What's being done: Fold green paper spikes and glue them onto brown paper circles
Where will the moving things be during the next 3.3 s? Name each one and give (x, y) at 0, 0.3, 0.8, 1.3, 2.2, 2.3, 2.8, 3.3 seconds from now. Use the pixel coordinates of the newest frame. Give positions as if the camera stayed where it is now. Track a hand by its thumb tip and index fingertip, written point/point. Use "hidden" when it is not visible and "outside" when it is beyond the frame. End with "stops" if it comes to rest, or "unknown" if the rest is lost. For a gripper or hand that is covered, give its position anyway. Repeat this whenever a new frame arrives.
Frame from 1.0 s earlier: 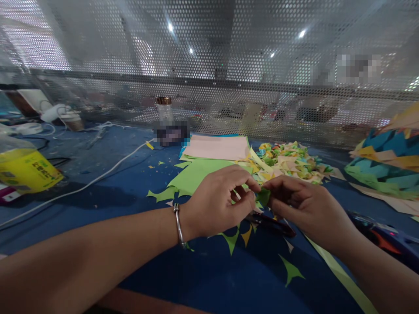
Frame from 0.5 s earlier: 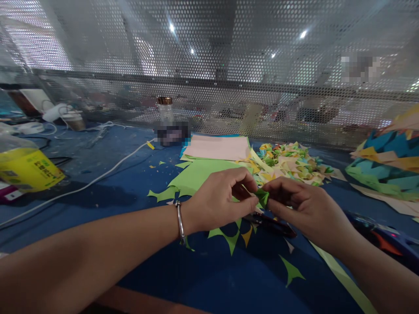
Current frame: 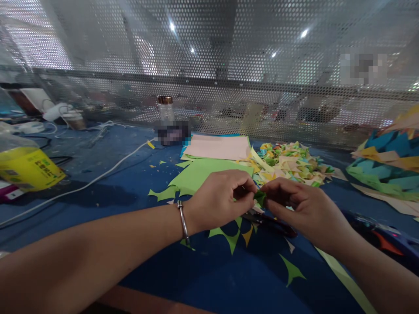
left hand: (250, 196)/(253, 198) (249, 196)/(253, 198) (251, 204)/(251, 203) (253, 206)/(254, 199) (250, 205)/(249, 205) (248, 203)/(248, 204) (248, 202)/(248, 204) (250, 207)/(253, 208)

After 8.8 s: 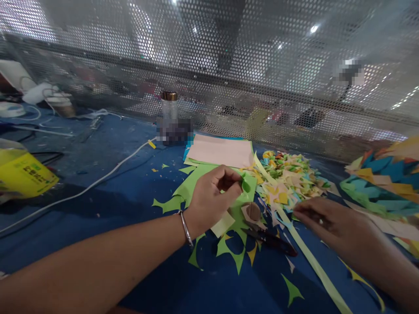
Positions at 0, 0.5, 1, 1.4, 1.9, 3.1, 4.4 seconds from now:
left hand: (243, 188)/(238, 184) (236, 183)/(233, 180) (236, 185)/(235, 182) (237, 187)/(235, 184) (238, 188)/(236, 185) (242, 198)/(239, 198) (242, 197)/(240, 198)
right hand: (298, 212)/(295, 214) (258, 201)/(253, 205) (256, 196)/(253, 201) (255, 195)/(254, 200) (250, 199)/(250, 199) (255, 187)/(256, 187) (251, 189)/(252, 191)

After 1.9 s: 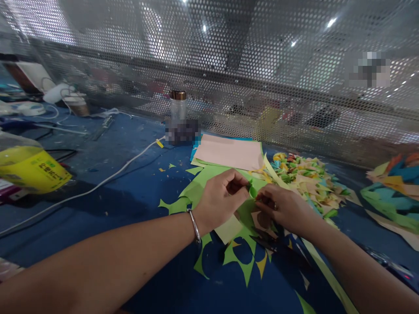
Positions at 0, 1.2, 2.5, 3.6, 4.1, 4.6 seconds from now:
small folded green paper piece: (253, 189) (257, 197) stops
left hand: (247, 193)/(245, 190) (251, 203)/(249, 204) (252, 202)/(250, 204) (250, 203)/(247, 205) (247, 204)/(245, 204) (247, 203)/(246, 205)
right hand: (259, 204)/(260, 204) (267, 194)/(267, 193) (263, 195)/(264, 197) (268, 200)/(262, 198) (264, 204)/(261, 205) (265, 202)/(264, 210)

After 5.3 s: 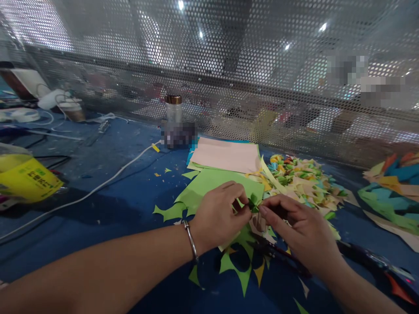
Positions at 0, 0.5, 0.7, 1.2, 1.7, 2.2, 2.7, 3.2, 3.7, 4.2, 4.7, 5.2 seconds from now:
small folded green paper piece: (253, 203) (252, 200) (252, 199) (255, 199) (335, 178) hidden hidden hidden hidden hidden hidden hidden
large green paper sheet: (215, 180) (215, 180) (215, 180) (215, 180) (215, 180) (215, 180) (215, 180) (215, 180) (215, 180) (215, 180) (215, 180) (225, 199)
brown paper circle: (260, 222) (260, 222) (260, 222) (260, 222) (260, 222) (260, 222) (262, 220) (263, 216) (268, 215) (268, 225) (265, 226) (268, 215)
brown paper circle: hidden hidden hidden hidden hidden hidden hidden hidden (232, 219) (232, 219) (230, 224) (227, 229)
pale yellow paper square: (228, 240) (228, 240) (228, 240) (228, 240) (228, 240) (228, 240) (228, 240) (228, 240) (228, 240) (223, 228) (188, 231) (188, 231)
left hand: (244, 209)/(243, 211) (244, 205)/(241, 207) (245, 205)/(241, 208) (252, 209)/(246, 211) (244, 196)/(239, 198) (238, 205)/(243, 206) (242, 219)/(248, 216) (248, 222)/(260, 210) (227, 195)/(230, 194) (213, 234)/(221, 224) (229, 234)/(225, 219) (197, 170)/(188, 173)
right hand: (261, 208)/(259, 216) (257, 208)/(258, 211) (259, 207)/(258, 213) (264, 206)/(263, 210) (344, 166)/(344, 180) (274, 207)/(275, 211) (260, 225)/(257, 217) (263, 214)/(268, 215) (269, 209)/(265, 213) (265, 219)/(263, 227) (260, 224)/(270, 232) (266, 211)/(270, 221)

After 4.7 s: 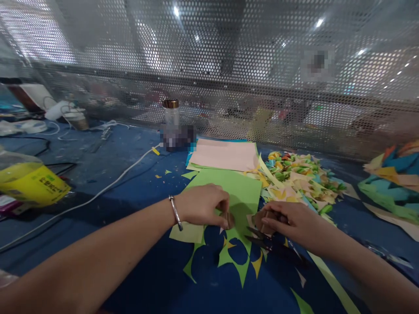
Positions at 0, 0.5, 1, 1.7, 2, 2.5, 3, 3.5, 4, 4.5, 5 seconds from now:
large green paper sheet: (234, 194) (223, 197) (226, 195) (242, 155) (246, 142) (241, 152) (249, 144) (245, 166) (232, 157) (230, 166) (228, 164)
brown paper circle: (261, 220) (263, 209) (261, 211) (264, 205) (267, 197) (278, 187) (287, 184) (265, 201) (259, 200) (248, 203) (250, 203)
left hand: (227, 229)/(224, 216) (195, 171)/(187, 174) (203, 188)/(193, 187) (205, 166)/(200, 171) (205, 158)/(196, 166) (217, 159)/(203, 142) (239, 189)/(246, 173) (242, 172)/(248, 185) (252, 184)/(257, 192) (248, 183)/(257, 191) (252, 188)/(256, 192)
right hand: (258, 219)/(268, 227) (263, 206)/(268, 216) (261, 206)/(267, 217) (264, 202)/(264, 205) (268, 197)/(266, 198) (282, 186)/(279, 190) (291, 180)/(286, 188) (267, 197)/(261, 204) (264, 200)/(260, 196) (258, 214)/(244, 199) (257, 211)/(249, 199)

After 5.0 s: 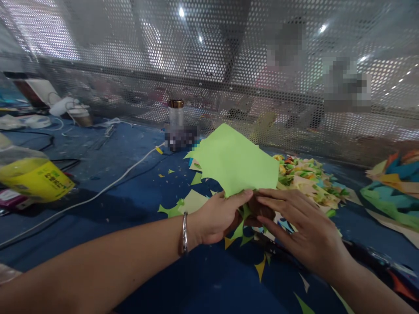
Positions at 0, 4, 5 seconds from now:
large green paper sheet: (236, 166) (220, 167) (226, 165)
brown paper circle: (258, 205) (252, 195) (258, 201)
dark-handled scissors: (280, 251) (270, 201) (275, 203)
right hand: (262, 214)/(254, 201) (269, 196)/(273, 213) (275, 197)/(278, 219)

